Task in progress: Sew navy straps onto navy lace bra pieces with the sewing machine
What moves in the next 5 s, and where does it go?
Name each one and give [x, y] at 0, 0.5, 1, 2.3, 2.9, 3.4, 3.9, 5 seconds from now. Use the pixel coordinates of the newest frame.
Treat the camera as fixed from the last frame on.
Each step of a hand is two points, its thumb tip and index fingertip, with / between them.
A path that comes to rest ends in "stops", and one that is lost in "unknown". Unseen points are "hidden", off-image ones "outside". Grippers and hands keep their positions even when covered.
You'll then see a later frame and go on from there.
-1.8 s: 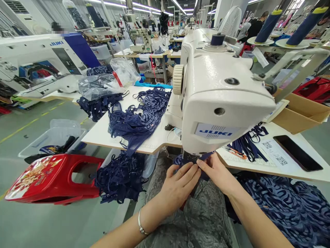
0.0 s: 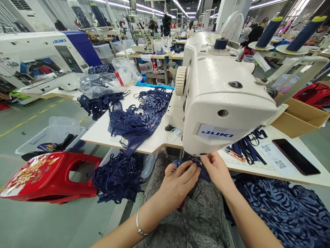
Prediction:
navy lace bra piece: [191, 163] [190, 160] [189, 159] [185, 160] [193, 171] [199, 208] [267, 203] [296, 218]
navy lace bra piece: hidden hidden hidden hidden hidden hidden [161, 178] [193, 195]
left hand: [193, 178]/[199, 171] [198, 173]/[198, 162] [199, 173]/[198, 161] [199, 173]/[197, 160] [182, 173]/[175, 159] [162, 170]/[162, 164] [157, 187]/[159, 187] [197, 190]/[195, 194]
right hand: [202, 154]/[203, 158] [200, 149]/[197, 151] [199, 147]/[195, 142] [197, 146]/[194, 146] [208, 160]/[210, 166] [247, 242]/[235, 230] [288, 187]/[283, 189] [198, 193]/[195, 193]

